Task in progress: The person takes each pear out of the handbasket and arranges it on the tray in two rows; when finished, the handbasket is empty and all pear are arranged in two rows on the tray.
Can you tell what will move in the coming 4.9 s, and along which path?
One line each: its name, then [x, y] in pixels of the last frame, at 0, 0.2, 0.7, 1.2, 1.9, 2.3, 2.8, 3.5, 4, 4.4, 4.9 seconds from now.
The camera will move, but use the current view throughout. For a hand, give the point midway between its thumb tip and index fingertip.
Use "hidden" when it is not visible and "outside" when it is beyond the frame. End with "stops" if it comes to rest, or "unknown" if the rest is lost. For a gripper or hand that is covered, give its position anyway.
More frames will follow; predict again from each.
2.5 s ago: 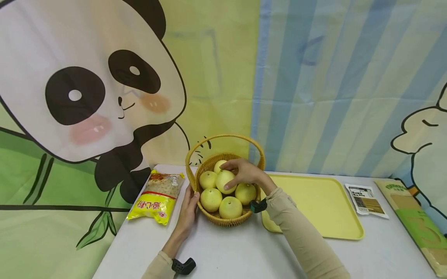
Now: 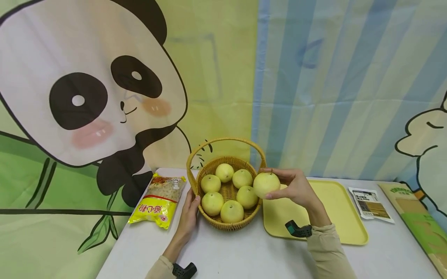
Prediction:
yellow-green pear: [267, 185] [276, 182] [282, 176] [278, 180] stops
right hand: [264, 183] [273, 180] [280, 172] [275, 176] [273, 177] [274, 178] [274, 174] [273, 167] [238, 176] [229, 173] [228, 170]

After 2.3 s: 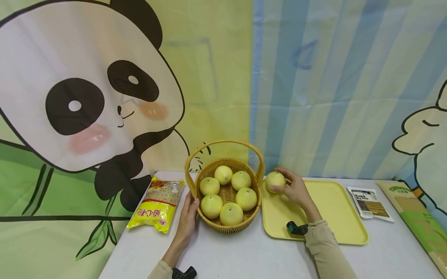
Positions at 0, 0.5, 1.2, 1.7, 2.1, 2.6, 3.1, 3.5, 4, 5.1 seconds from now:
right hand: [272, 179] [272, 175] [271, 168] [237, 178] [228, 175] [226, 171] [228, 175] [232, 178] [233, 180] [230, 177]

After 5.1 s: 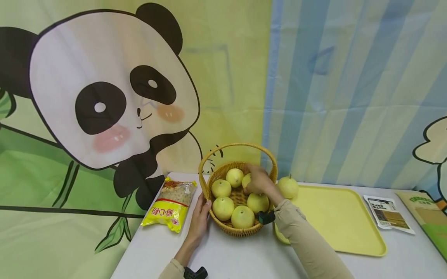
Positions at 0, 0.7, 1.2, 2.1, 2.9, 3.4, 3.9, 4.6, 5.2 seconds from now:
yellow-green pear: [249, 182] [243, 179] [243, 186] [283, 187] [311, 182] [312, 186] stops
right hand: [241, 179] [235, 176] [236, 182] [279, 183] [308, 175] [309, 178] [306, 179] [309, 174] [288, 178]

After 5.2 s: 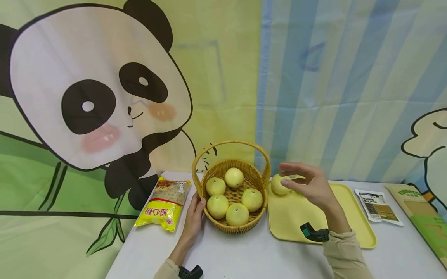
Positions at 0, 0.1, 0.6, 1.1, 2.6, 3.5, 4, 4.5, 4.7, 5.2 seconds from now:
yellow-green pear: [252, 200] [252, 200] [252, 200] [251, 200] [244, 189] [271, 186] [296, 181] [326, 178] [331, 181] [329, 186]
right hand: [281, 175] [271, 180] [242, 187] [240, 195] [236, 184] [269, 181] [295, 174] [326, 172] [331, 173] [329, 178]

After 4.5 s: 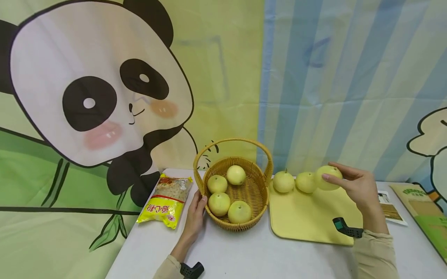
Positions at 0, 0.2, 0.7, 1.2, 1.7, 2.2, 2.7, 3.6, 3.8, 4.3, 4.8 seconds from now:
right hand: [329, 170] [335, 172] [332, 176] [330, 177] [332, 171] [322, 164] [289, 172] [235, 189] [232, 194] [228, 205] [234, 214]

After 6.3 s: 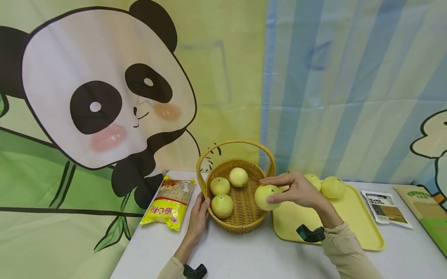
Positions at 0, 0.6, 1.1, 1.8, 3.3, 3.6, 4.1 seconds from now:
yellow-green pear: [268, 197] [321, 192] [359, 189] [362, 189] [354, 192] stops
right hand: [265, 192] [319, 183] [359, 180] [365, 179] [340, 167] [294, 180] [242, 176]

